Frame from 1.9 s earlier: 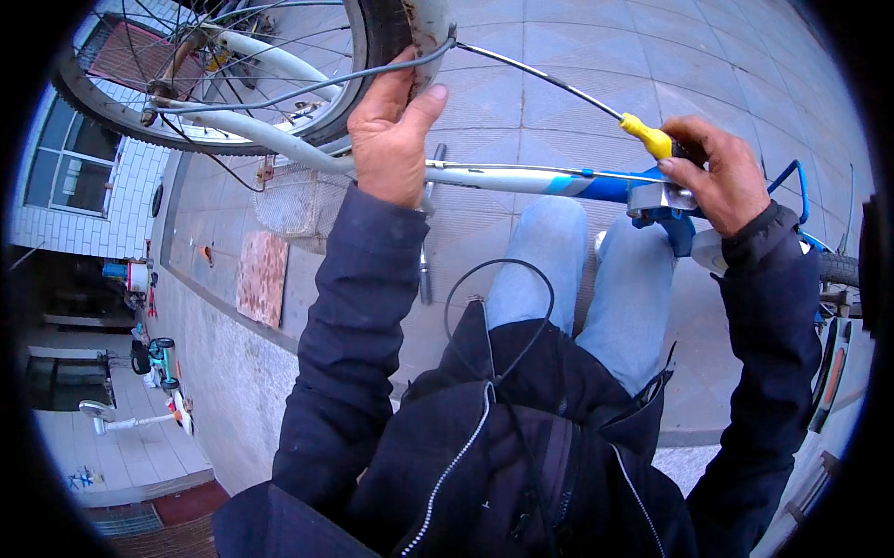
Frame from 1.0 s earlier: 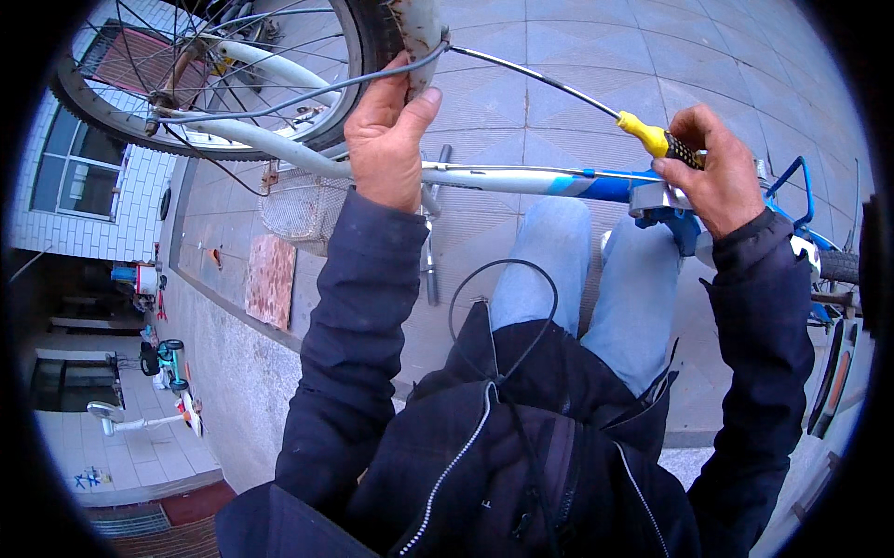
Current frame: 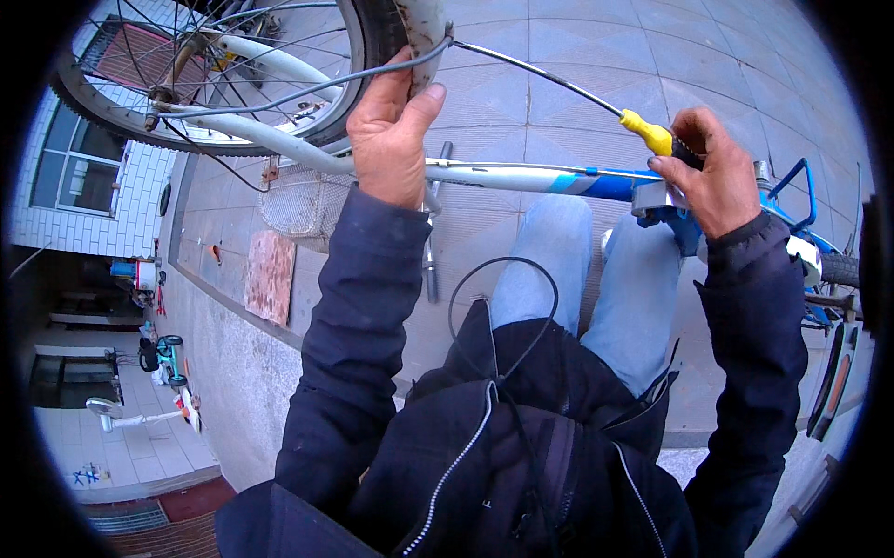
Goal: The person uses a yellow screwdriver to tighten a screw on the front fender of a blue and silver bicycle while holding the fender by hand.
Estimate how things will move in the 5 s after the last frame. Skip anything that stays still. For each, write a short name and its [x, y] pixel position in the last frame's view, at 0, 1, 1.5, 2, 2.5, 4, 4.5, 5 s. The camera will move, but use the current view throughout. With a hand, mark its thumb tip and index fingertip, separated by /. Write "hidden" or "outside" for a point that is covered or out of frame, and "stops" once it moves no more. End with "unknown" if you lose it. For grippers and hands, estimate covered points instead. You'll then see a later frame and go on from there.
right hand: [663, 158]/[670, 129] [659, 153]/[666, 126] [656, 153]/[664, 131] [657, 150]/[662, 128] [653, 153]/[664, 130] [651, 146]/[656, 125] [651, 144]/[655, 126] [658, 140]/[648, 122]

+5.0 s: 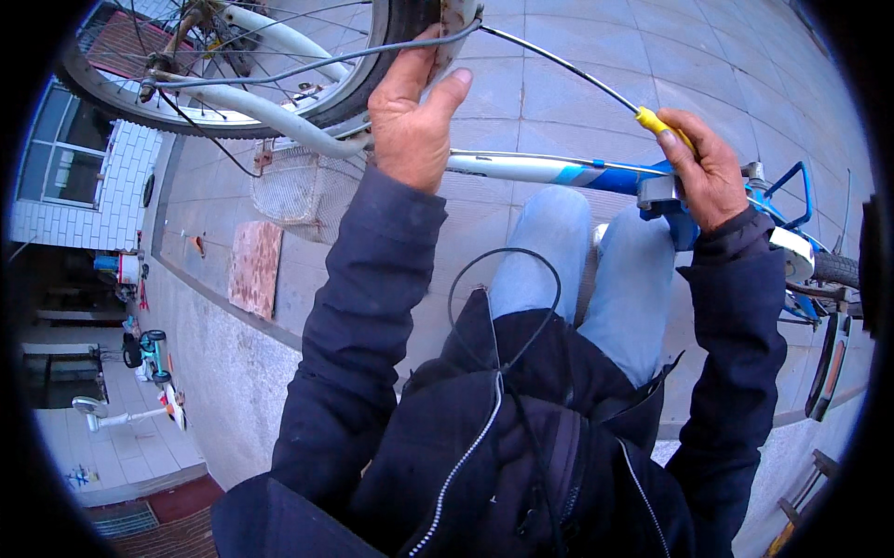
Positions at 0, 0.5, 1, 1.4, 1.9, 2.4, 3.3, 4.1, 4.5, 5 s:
right hand: [666, 136]/[656, 118] [650, 129]/[656, 110] [640, 130]/[644, 123] [643, 129]/[654, 113] [646, 119]/[657, 101] [640, 126]/[647, 122] [647, 125]/[643, 118] [643, 117]/[641, 124] [646, 119]/[650, 101] [646, 116]/[643, 116]

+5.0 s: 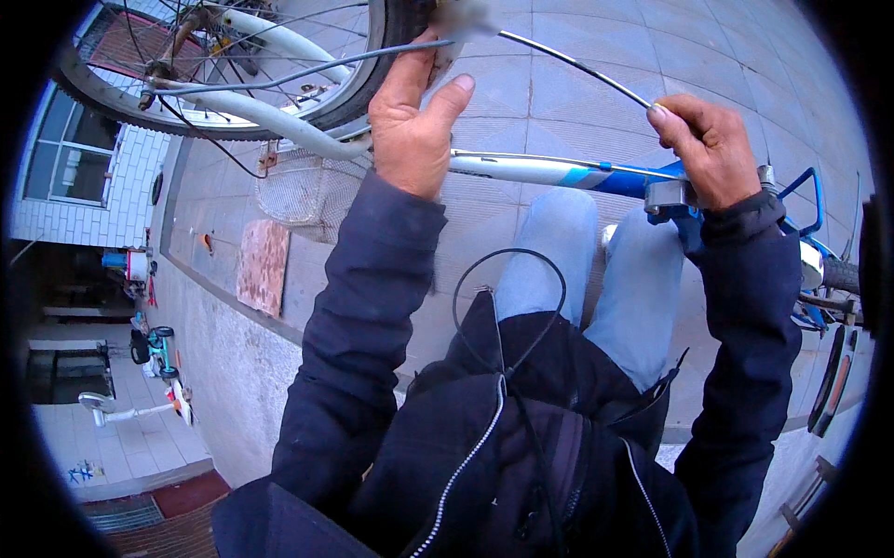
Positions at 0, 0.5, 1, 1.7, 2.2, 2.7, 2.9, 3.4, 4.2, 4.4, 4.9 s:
yellow-handled screwdriver: [641, 102] [641, 99] [635, 106] [638, 106] [649, 113] [663, 100] stops
left hand: [467, 82]/[441, 30] [466, 82]/[438, 30] [470, 80]/[447, 29] [469, 80]/[447, 29] [483, 93]/[463, 40] [498, 86]/[481, 34] stops
right hand: [655, 117]/[652, 117] [657, 116]/[653, 105] [644, 116]/[642, 121] [664, 136]/[669, 121] [665, 130]/[679, 137] [685, 126]/[693, 143] [683, 127]/[690, 133] [674, 127]/[687, 125] [675, 131]/[687, 134] [678, 127]/[688, 130] [690, 124]/[686, 134]

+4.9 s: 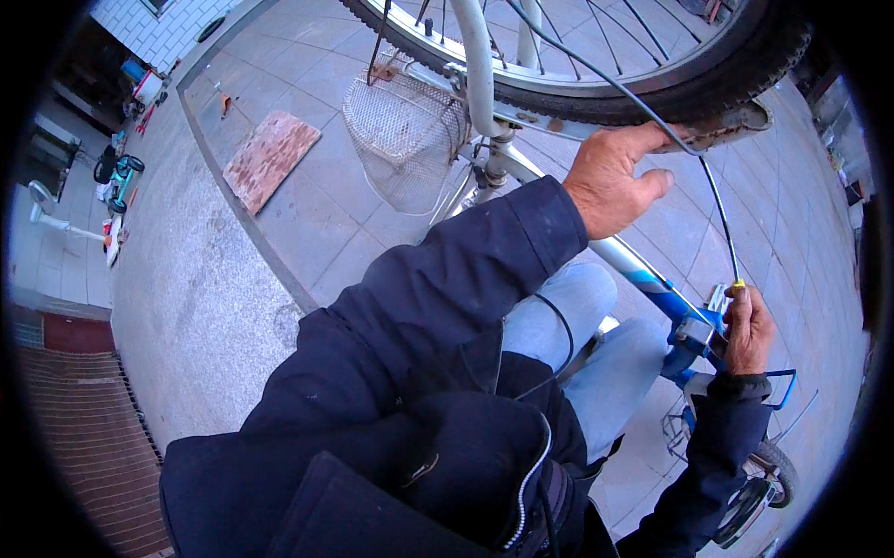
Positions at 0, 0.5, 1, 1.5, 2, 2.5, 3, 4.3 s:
left hand: [668, 181]/[681, 138] [667, 180]/[679, 139] [668, 180]/[680, 139] [668, 179]/[679, 140] [666, 179]/[679, 136] [665, 179]/[676, 134] [662, 179]/[675, 129] [655, 172]/[662, 117]
right hand: [742, 291]/[731, 294] [737, 285]/[724, 294] [740, 288]/[745, 281] [740, 286]/[733, 290] [736, 286]/[733, 290] [735, 284]/[724, 299] [730, 288]/[737, 283] [732, 277]/[736, 268]

